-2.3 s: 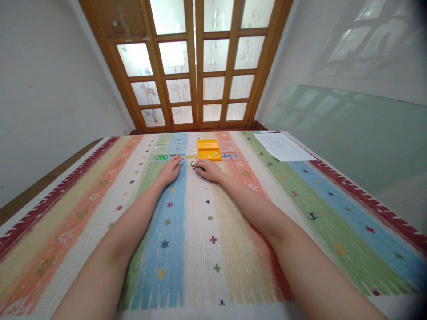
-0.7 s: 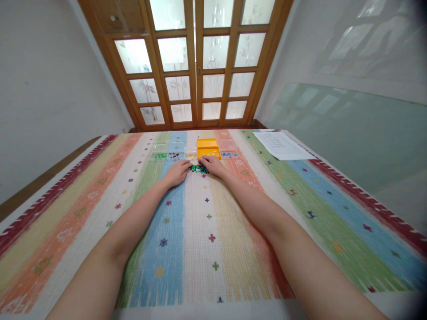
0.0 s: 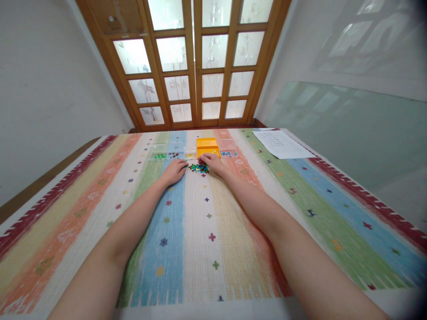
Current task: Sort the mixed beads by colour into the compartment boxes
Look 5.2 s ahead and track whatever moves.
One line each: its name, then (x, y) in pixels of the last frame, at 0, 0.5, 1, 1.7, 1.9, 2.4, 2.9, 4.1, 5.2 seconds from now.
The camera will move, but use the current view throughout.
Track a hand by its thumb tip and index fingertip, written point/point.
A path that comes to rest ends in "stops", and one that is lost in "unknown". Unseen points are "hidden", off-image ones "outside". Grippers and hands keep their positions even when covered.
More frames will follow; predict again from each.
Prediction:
left hand: (185, 169)/(190, 165) (187, 170)/(192, 165) (185, 168)/(190, 165) (183, 169)/(186, 167) (183, 169)/(185, 169) (174, 161)/(175, 161) (156, 155)/(156, 153) (167, 165)/(168, 165) (153, 159)/(153, 159)

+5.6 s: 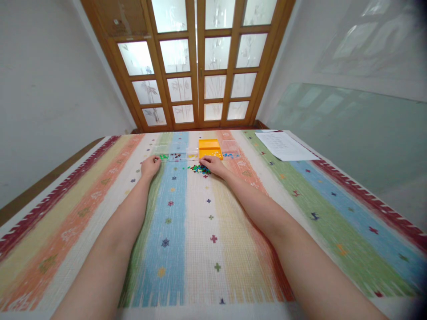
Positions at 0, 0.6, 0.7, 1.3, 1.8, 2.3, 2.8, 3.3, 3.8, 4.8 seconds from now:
small green bead: (183, 168) (183, 168) (183, 168) (181, 166) (178, 161) (172, 158) (164, 157) hidden hidden hidden
left hand: (160, 160)/(160, 160) (171, 162)/(172, 160) (179, 166)/(180, 164) (181, 169)/(182, 169) (178, 167)/(179, 166) (173, 163)/(174, 162) (167, 161)/(167, 159) (163, 159)/(163, 157) stops

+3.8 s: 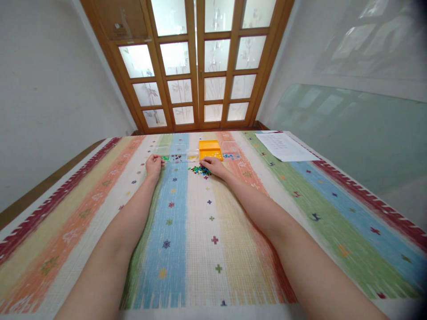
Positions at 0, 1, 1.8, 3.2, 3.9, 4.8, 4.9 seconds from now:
left hand: (161, 159)/(161, 157) (162, 159)/(161, 156) (163, 160)/(164, 156) (191, 166)/(192, 167) (187, 170)/(192, 169) (170, 155)/(170, 154) (166, 154)/(167, 153)

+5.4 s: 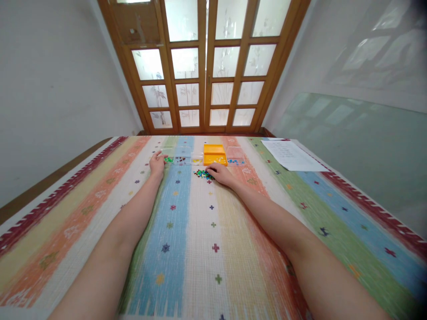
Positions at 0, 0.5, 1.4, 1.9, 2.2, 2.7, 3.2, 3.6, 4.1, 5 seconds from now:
left hand: (164, 156)/(162, 152) (188, 167)/(191, 167) (195, 176)/(198, 177) (196, 176)/(199, 177) (194, 169)/(196, 169) (179, 161)/(179, 159) (176, 159)/(177, 157) (178, 159)/(179, 156) (182, 162)/(184, 159) (192, 173)/(195, 173)
right hand: (207, 170)/(206, 173) (208, 170)/(205, 173) (207, 170)/(206, 173) (207, 170)/(206, 173) (207, 170)/(206, 173) (208, 170)/(205, 173) (207, 170)/(205, 173) (199, 177)/(196, 177) (197, 180)/(193, 178) (213, 165)/(209, 163)

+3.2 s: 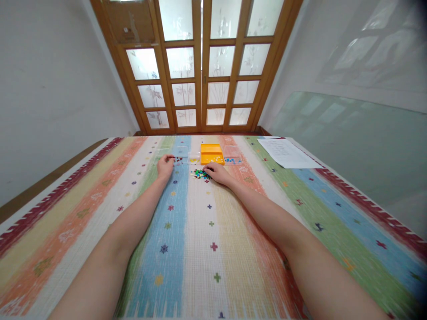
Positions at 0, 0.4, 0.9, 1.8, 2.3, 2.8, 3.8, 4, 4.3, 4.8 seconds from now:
left hand: (173, 159)/(174, 157) (176, 160)/(177, 156) (179, 162)/(182, 159) (190, 173)/(193, 173) (191, 172)/(194, 173) (195, 176)/(201, 175) (193, 175)/(197, 175) (193, 175)/(196, 175) (192, 169)/(195, 168) (169, 156)/(170, 154)
right hand: (205, 170)/(203, 172) (197, 177)/(194, 176) (195, 180)/(191, 178) (210, 164)/(206, 162) (201, 172)/(197, 173) (203, 169)/(201, 171) stops

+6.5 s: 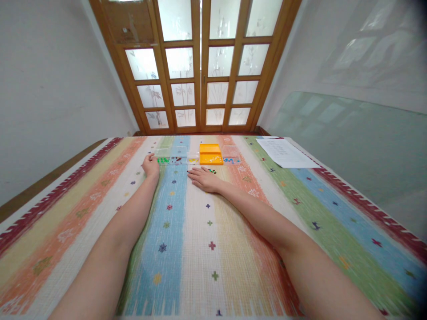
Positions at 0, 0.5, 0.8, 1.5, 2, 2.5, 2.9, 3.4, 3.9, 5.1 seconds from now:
dark red bead: hidden (188, 171) (188, 170) (187, 169) (184, 164) (176, 158) hidden hidden hidden hidden
left hand: (155, 158)/(156, 155) (173, 160)/(177, 159) (188, 171)/(190, 172) (186, 171)/(188, 172) (184, 167)/(185, 166) (174, 162)/(176, 160) (173, 160)/(175, 158) (178, 164)/(182, 162) (181, 165)/(184, 164) (192, 173)/(195, 173)
right hand: (193, 183)/(186, 177) (198, 173)/(192, 167) (217, 156)/(214, 150) (232, 150)/(228, 151) (217, 157)/(214, 160) (214, 161)/(211, 163) (209, 164)/(208, 167) (200, 177)/(198, 179) (200, 177)/(197, 179) (204, 170)/(201, 170)

